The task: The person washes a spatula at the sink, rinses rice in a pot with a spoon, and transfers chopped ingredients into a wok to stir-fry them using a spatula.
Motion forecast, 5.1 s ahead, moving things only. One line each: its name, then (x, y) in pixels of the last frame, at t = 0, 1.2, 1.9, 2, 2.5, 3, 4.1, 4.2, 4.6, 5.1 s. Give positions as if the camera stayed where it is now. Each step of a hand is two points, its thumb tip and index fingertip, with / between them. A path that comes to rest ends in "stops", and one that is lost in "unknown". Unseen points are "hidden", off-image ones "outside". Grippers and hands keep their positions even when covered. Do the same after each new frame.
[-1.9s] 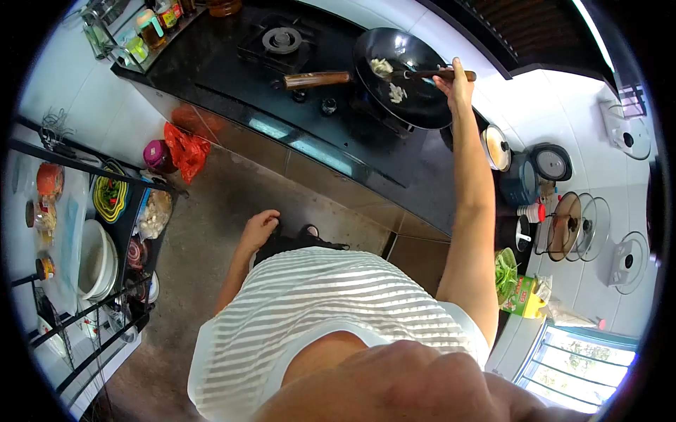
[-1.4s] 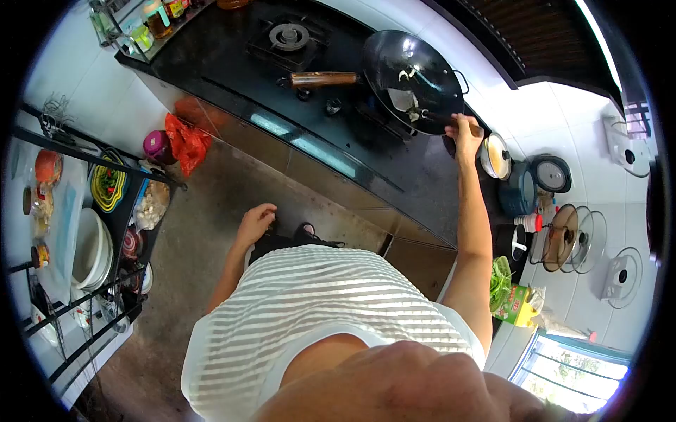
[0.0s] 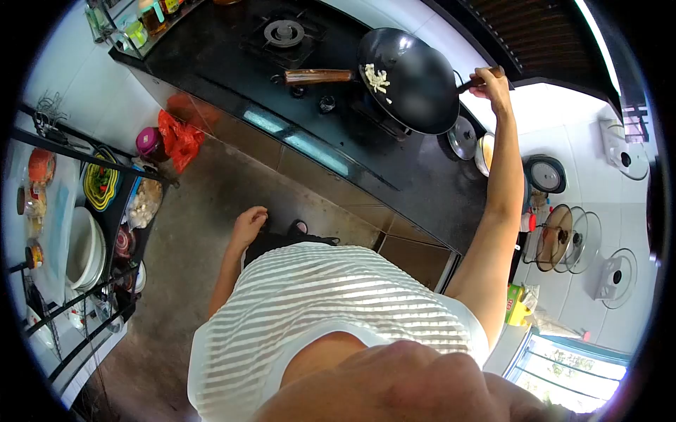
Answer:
metal spatula with wooden handle: (458, 90) (450, 102) (427, 108) (431, 105) (455, 103) (450, 90) (435, 90) (427, 76) (413, 96) (449, 100)
left hand: (264, 218)/(265, 211) (266, 203)/(270, 197) (260, 202)/(262, 196) (263, 201)/(265, 195) (265, 207)/(267, 201) (273, 226)/(274, 219) (247, 239)/(247, 233) (245, 235)/(246, 229) (231, 233)/(232, 227) (229, 234)/(229, 226)
right hand: (476, 72)/(473, 73) (480, 69)/(472, 85) (451, 110)/(447, 113) (450, 108)/(447, 110) (468, 85)/(468, 90) (470, 85)/(470, 83) (457, 74)/(455, 83) (452, 64)/(450, 73) (442, 98)/(439, 102) (477, 67)/(472, 84)

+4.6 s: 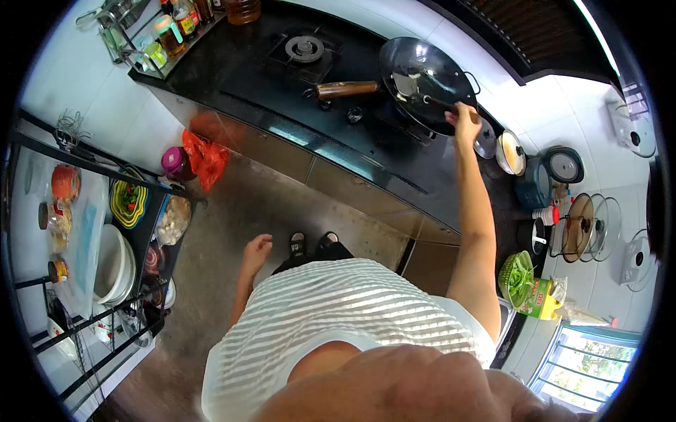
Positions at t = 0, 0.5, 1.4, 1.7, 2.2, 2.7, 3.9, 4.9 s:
metal spatula with wooden handle: (435, 101) (468, 102) (470, 87) (450, 70) (482, 97) (472, 105) (450, 117) (464, 100)
left hand: (270, 244)/(271, 238) (268, 245)/(268, 237) (317, 260)/(314, 254) (328, 266)/(325, 260) (332, 259)/(329, 252) (329, 255)/(328, 248) (329, 241)/(327, 235) (329, 246)/(327, 239)
right hand: (462, 101)/(459, 105) (491, 68)/(487, 85) (482, 70)/(483, 70) (466, 63)/(464, 58) (494, 71)/(494, 73) (499, 72)/(492, 86) (475, 115)/(471, 115) (484, 77)/(479, 85)

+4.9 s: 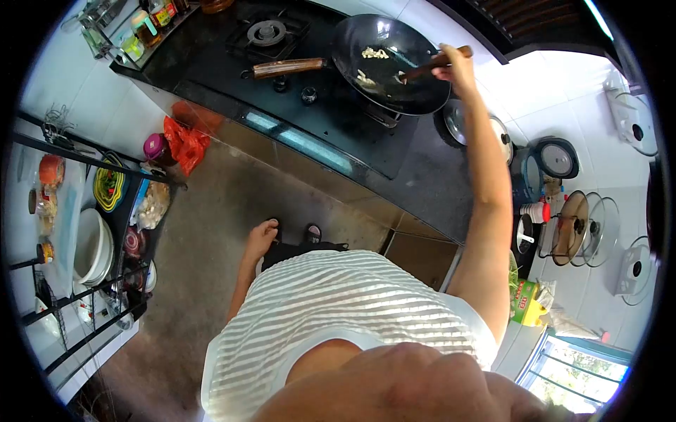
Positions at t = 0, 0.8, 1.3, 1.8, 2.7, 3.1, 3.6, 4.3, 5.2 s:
metal spatula with wooden handle: (420, 71) (414, 67) (413, 59) (413, 49) (438, 83) (411, 57) (409, 79) (409, 76) (415, 58)
left hand: (275, 231)/(275, 223) (272, 221)/(274, 215) (271, 233)/(272, 225) (270, 233)/(271, 225) (272, 234)/(272, 227) (269, 241)/(270, 235) (271, 236)/(272, 230) (277, 237)/(277, 230) (266, 251)/(266, 245)
right hand: (442, 44)/(439, 54) (436, 55)/(436, 58) (441, 45)/(439, 47) (441, 34)/(439, 40) (456, 50)/(455, 60) (434, 47)/(432, 54) (437, 71)/(435, 76) (436, 72)/(435, 76) (446, 52)/(445, 50)

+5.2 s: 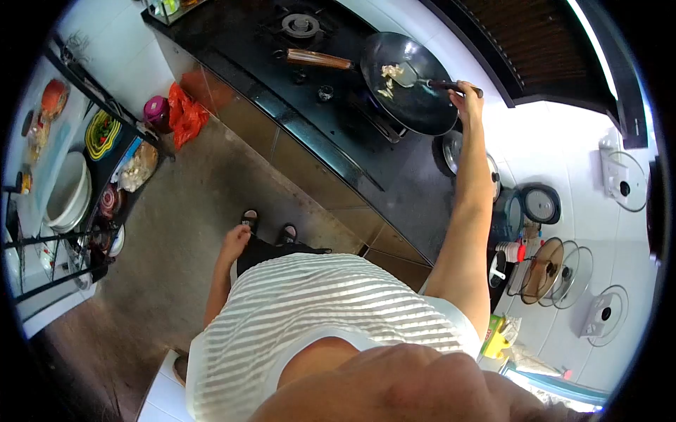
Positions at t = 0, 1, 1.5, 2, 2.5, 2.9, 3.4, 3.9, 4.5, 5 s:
metal spatula with wooden handle: (434, 83) (415, 104) (428, 117) (430, 102) (437, 96) (455, 96) (422, 58) (425, 63) (435, 69) (424, 74)
left hand: (248, 234)/(249, 229) (256, 223)/(256, 217) (263, 223)/(263, 217) (268, 237)/(267, 231) (257, 219)/(258, 214) (240, 196)/(242, 192) (241, 180)/(244, 176) (243, 176)/(246, 173) (241, 171)/(244, 168) (237, 173)/(240, 169)
right hand: (463, 84)/(462, 82) (442, 109)/(440, 111) (447, 119)/(446, 122) (467, 85)/(458, 93) (463, 79)/(460, 85) (474, 81)/(475, 82) (439, 61)/(436, 54) (443, 59)/(440, 54) (467, 64)/(465, 65) (461, 66)/(458, 72)

